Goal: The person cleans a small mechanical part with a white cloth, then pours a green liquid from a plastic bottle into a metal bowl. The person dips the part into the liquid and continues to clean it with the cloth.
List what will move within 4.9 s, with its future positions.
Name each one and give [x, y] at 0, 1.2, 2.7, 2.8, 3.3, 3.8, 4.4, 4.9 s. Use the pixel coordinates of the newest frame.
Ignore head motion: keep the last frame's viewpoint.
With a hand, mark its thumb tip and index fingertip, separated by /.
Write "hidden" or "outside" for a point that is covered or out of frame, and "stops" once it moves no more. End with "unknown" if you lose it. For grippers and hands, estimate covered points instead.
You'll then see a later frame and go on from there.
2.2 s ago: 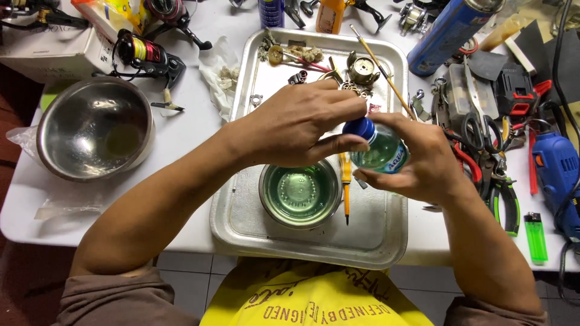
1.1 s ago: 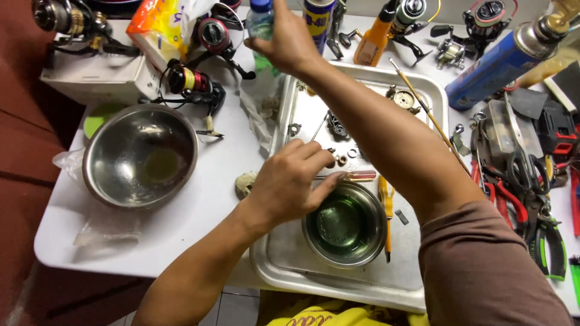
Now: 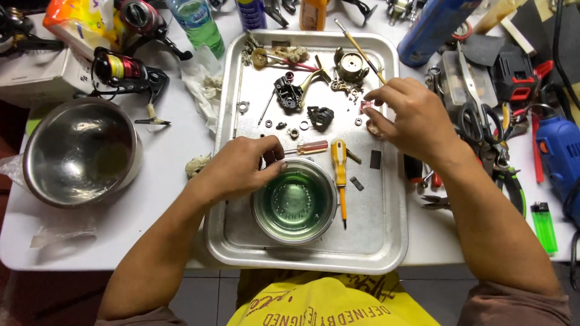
small brass pinion gear shaft: [353, 157] [353, 157] [315, 187] [312, 184] [299, 185] [295, 190] [300, 185] [303, 190]
left hand: [282, 166]/[282, 161] [269, 148]/[267, 149] [302, 171]/[308, 162] [299, 172]/[303, 164] [294, 181]/[286, 169] [282, 190]/[281, 171] [289, 194]/[290, 180] [291, 189]/[290, 184]
right hand: [366, 110]/[367, 99] [366, 129]/[371, 113] [316, 180]/[320, 184] [314, 169]/[319, 179] [304, 181]/[302, 174] [332, 166]/[335, 150] [360, 182]/[358, 171] [353, 175]/[351, 162]

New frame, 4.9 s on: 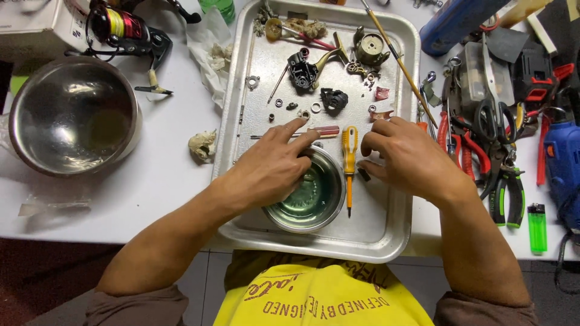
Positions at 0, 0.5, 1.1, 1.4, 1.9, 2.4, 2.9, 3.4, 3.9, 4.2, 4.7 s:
small brass pinion gear shaft: [311, 175] [315, 181] [317, 184] [318, 184] [316, 176] [317, 181] [318, 184] [318, 186] [320, 190] [322, 190] [324, 176]
left hand: [300, 174]/[300, 169] [312, 178]/[310, 174] [317, 184]/[305, 180] [316, 182]/[304, 179] [311, 182]/[303, 174] [310, 183]/[309, 178] [313, 182]/[311, 184] [312, 180]/[314, 187] [313, 189]/[316, 186] [314, 186]/[322, 181] [315, 177]/[320, 172]
right hand: [363, 165]/[362, 152] [320, 180]/[322, 175] [325, 184]/[325, 182] [327, 182]/[328, 180] [328, 177]/[325, 173] [328, 178]/[322, 172] [325, 180]/[316, 177] [325, 183]/[319, 181] [331, 186]/[321, 193] [330, 187]/[322, 198] [330, 177]/[333, 175]

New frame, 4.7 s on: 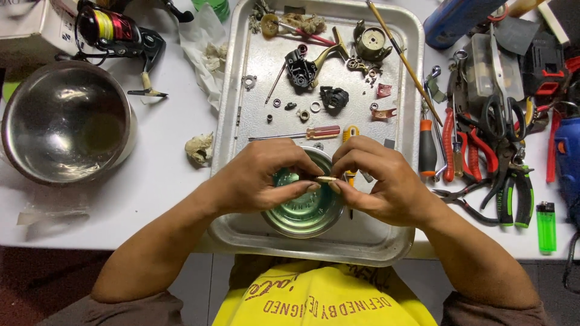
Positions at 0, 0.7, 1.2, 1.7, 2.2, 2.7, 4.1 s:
small brass pinion gear shaft: [324, 179] [323, 181] [319, 163] [316, 161] [323, 166] [326, 171] [323, 175]
small narrow strip of dark sandpaper: [367, 177] [367, 177] [367, 177] [367, 172] [363, 145] [327, 164] [327, 167]
left hand: [315, 183]/[319, 177] [318, 186]/[315, 180] [309, 171]/[315, 163] [309, 169]/[309, 163] [314, 170]/[316, 167] [322, 171]/[324, 172] [324, 185]/[321, 186]
right hand: [330, 182]/[333, 180] [329, 178]/[329, 177] [365, 141]/[366, 142] [377, 179]/[366, 165] [365, 154]/[371, 147] [335, 170]/[325, 168] [335, 169]/[328, 171]

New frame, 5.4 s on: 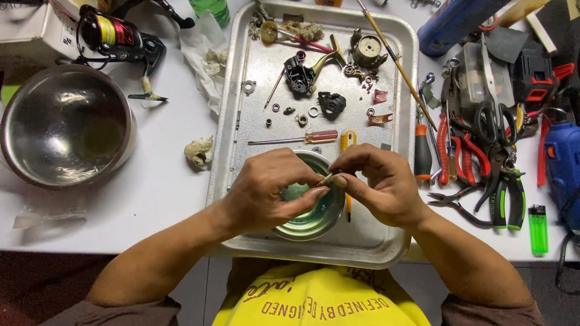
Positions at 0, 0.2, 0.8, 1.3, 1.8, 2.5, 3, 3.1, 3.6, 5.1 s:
right hand: [338, 177]/[334, 163] [337, 176]/[333, 169] [333, 173]/[329, 181] [336, 170]/[331, 177] [337, 169]/[330, 177] [337, 168]/[329, 174] [336, 174]/[327, 176] [335, 175]/[328, 174] [333, 179]/[329, 169] [332, 172]/[331, 171]

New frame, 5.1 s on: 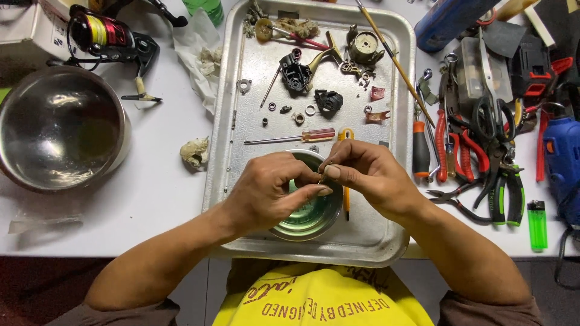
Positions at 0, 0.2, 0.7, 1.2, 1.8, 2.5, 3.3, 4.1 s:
left hand: [324, 187]/[320, 183] [324, 186]/[322, 181] [324, 189]/[323, 183] [325, 193]/[323, 188] [323, 194]/[319, 190] [325, 195]/[322, 191] [322, 194]/[318, 192] [320, 200]/[315, 197]
right hand: [328, 171]/[328, 170] [327, 172]/[328, 170] [328, 175]/[328, 170] [328, 180]/[329, 175] [329, 183]/[329, 177] [329, 179]/[330, 176] [327, 186]/[328, 180] [322, 190]/[325, 183]

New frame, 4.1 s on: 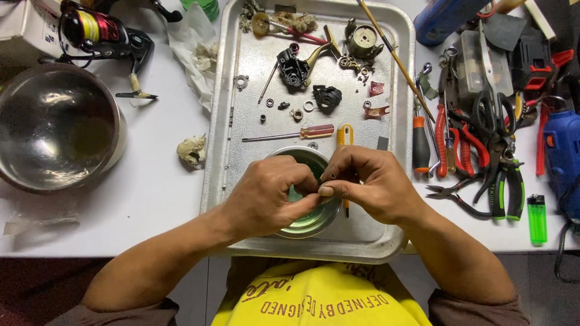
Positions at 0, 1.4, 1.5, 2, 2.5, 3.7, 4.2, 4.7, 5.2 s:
left hand: [320, 197]/[315, 195] [326, 191]/[327, 183] [326, 190]/[326, 183] [324, 188]/[321, 182] [325, 188]/[321, 185] [324, 190]/[322, 189] stops
right hand: [322, 187]/[325, 181] [326, 183]/[328, 175] [325, 181]/[327, 175] [329, 170]/[328, 175] [327, 173]/[327, 174] [324, 176]/[323, 173] [324, 173]/[323, 177] [323, 176]/[323, 177] [329, 162]/[325, 174]

